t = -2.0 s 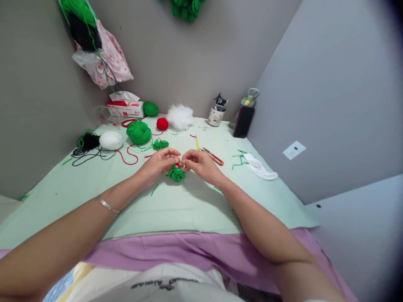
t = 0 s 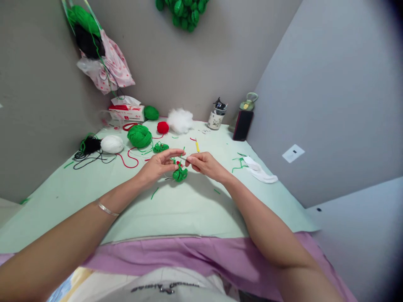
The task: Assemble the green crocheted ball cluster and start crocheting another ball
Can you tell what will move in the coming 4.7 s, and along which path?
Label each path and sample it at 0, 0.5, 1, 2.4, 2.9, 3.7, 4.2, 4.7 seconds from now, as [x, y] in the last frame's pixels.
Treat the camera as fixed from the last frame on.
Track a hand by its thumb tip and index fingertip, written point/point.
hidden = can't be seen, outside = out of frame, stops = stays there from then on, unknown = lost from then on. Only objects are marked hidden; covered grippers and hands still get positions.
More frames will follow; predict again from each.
green crocheted ball cluster with red accents: [179, 173] [174, 170] [177, 167] stops
orange-handled thread snips: [188, 160] [210, 156] stops
small green crocheted ball with yarn tail: [164, 148] [164, 148] [164, 148] [164, 148] [163, 151] [176, 160] hidden hidden
left hand: [181, 167]/[185, 152] [178, 160]/[179, 151] [175, 158]/[175, 148] [157, 146]/[157, 148] [164, 153]/[158, 155] [180, 153]/[180, 154] [172, 145]/[174, 153] [178, 152]/[181, 156]
right hand: [187, 157]/[187, 168] [191, 164]/[186, 162] [195, 163]/[192, 164] [193, 158]/[191, 158] [193, 158]/[191, 158] [179, 166]/[179, 166] [189, 154]/[190, 155] [195, 150]/[196, 150]

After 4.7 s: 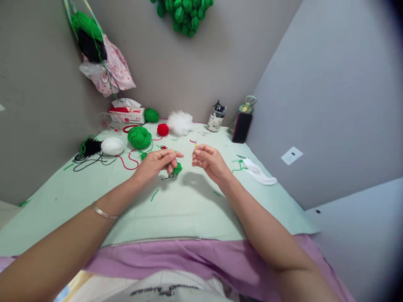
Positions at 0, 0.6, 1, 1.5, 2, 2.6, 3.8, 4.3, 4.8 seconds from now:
thin metal yarn needle: hidden [187, 155] [185, 155] [186, 156] [185, 158] [186, 159] [184, 162] [183, 162] [180, 163]
left hand: [178, 154]/[181, 158] [177, 166]/[186, 155] [175, 166]/[188, 152] [176, 167]/[187, 154] [177, 169]/[184, 158] [177, 168]/[188, 157] [175, 171]/[185, 161] [174, 167]/[183, 164] [177, 162]/[177, 166]
right hand: [195, 152]/[196, 152] [186, 158]/[186, 161] [186, 159]/[182, 162] [188, 159]/[183, 164] [186, 162]/[183, 167] [186, 162]/[186, 167] [185, 166]/[185, 169] [183, 163]/[184, 168] [180, 165]/[180, 171]

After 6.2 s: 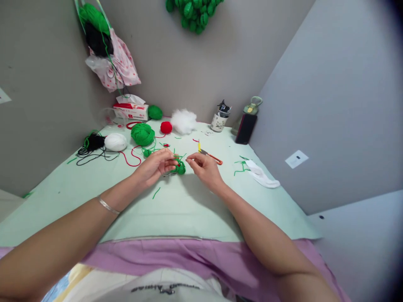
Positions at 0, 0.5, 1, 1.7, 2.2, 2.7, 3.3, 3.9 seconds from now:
green crocheted ball cluster with red accents: [179, 168] [179, 168] [179, 168] [177, 166] [177, 167] [176, 160] [180, 170] [183, 168]
thin metal yarn needle: [187, 159] [190, 156] [203, 148] [200, 150] [184, 166] [190, 156] stops
left hand: [175, 157]/[171, 157] [185, 159]/[187, 159] [194, 183]/[193, 185] [178, 156]/[176, 159] [181, 152]/[181, 156] [180, 156]/[179, 153] [186, 166]/[187, 163] [181, 154]/[191, 159]
right hand: [188, 160]/[186, 163] [191, 156]/[193, 159] [207, 143]/[207, 148] [202, 153]/[196, 147] [181, 175]/[187, 178] [192, 157]/[190, 160] stops

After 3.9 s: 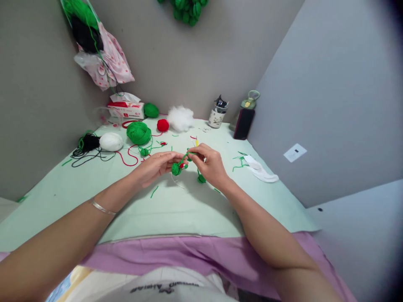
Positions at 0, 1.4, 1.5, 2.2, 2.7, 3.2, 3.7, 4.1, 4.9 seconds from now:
green crocheted ball cluster with red accents: [179, 166] [179, 168] [179, 168] [179, 173] [179, 173] [180, 170] [181, 171] [183, 171] [187, 169]
left hand: [178, 152]/[189, 156] [183, 160]/[184, 163] [183, 160]/[184, 164] [184, 166]/[186, 163] [183, 165]/[185, 163] [183, 163]/[185, 161] stops
right hand: [190, 154]/[186, 157] [189, 156]/[185, 157] [189, 156]/[185, 157] [189, 156]/[185, 157] [188, 157]/[184, 158] [194, 154]/[186, 153] [192, 149]/[194, 151] [187, 155]/[190, 156] [186, 157]/[189, 159]

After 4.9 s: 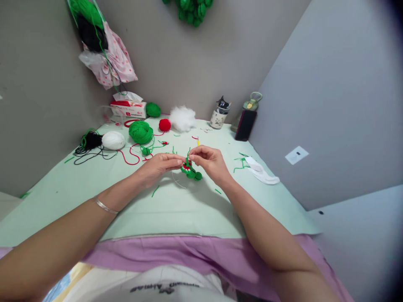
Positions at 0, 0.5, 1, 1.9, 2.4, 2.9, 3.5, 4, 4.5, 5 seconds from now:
green crocheted ball cluster with red accents: [188, 169] [188, 168] [187, 169] [184, 171] [181, 168] [178, 169] [183, 173] [183, 178] [181, 184] [178, 181]
small green crocheted ball with yarn tail: [198, 176] [199, 176] [198, 176] [198, 177] [197, 177] [192, 177] [171, 173] [169, 177] [170, 180] [171, 180]
left hand: [185, 161]/[187, 162] [185, 161]/[188, 161] [185, 161]/[187, 161] [184, 161]/[186, 161] [183, 158]/[185, 159] [183, 158]/[183, 161] [186, 161]/[182, 166] [186, 170]/[187, 171] [188, 173]/[181, 175] [189, 168]/[184, 176]
right hand: [188, 157]/[191, 159] [190, 157]/[192, 158] [188, 157]/[191, 159] [186, 158]/[188, 158] [191, 156]/[188, 163] [185, 160]/[189, 170] [187, 157]/[181, 156] [183, 165]/[175, 165] [197, 148]/[199, 150] [204, 143]/[206, 145]

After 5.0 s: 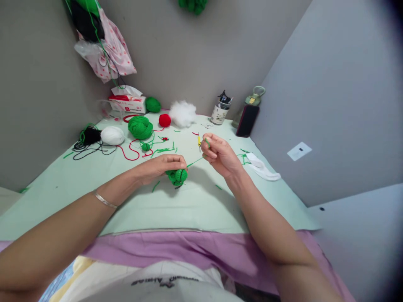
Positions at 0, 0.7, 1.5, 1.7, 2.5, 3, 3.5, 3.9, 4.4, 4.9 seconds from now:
green crocheted ball cluster with red accents: [178, 176] [179, 167] [180, 158] [179, 158] [177, 157] [176, 157] [178, 156] [179, 158] [180, 156] [183, 158]
thin metal yarn needle: [205, 139] [209, 131] [206, 133] [204, 134] [185, 152] [185, 153] [185, 152] [186, 153] stops
left hand: [189, 164]/[184, 172] [186, 167]/[186, 161] [177, 142]/[186, 143] [180, 146]/[184, 145] [173, 138]/[182, 145] [175, 139]/[180, 147] [176, 142]/[180, 144] [178, 145]/[184, 143] [180, 147]/[184, 143] [180, 149]/[183, 142]
right hand: [205, 138]/[206, 140] [207, 135]/[206, 134] [207, 135]/[205, 136] [206, 136]/[204, 138] [190, 154]/[188, 158] [190, 156]/[187, 160] [187, 155]/[187, 157] stops

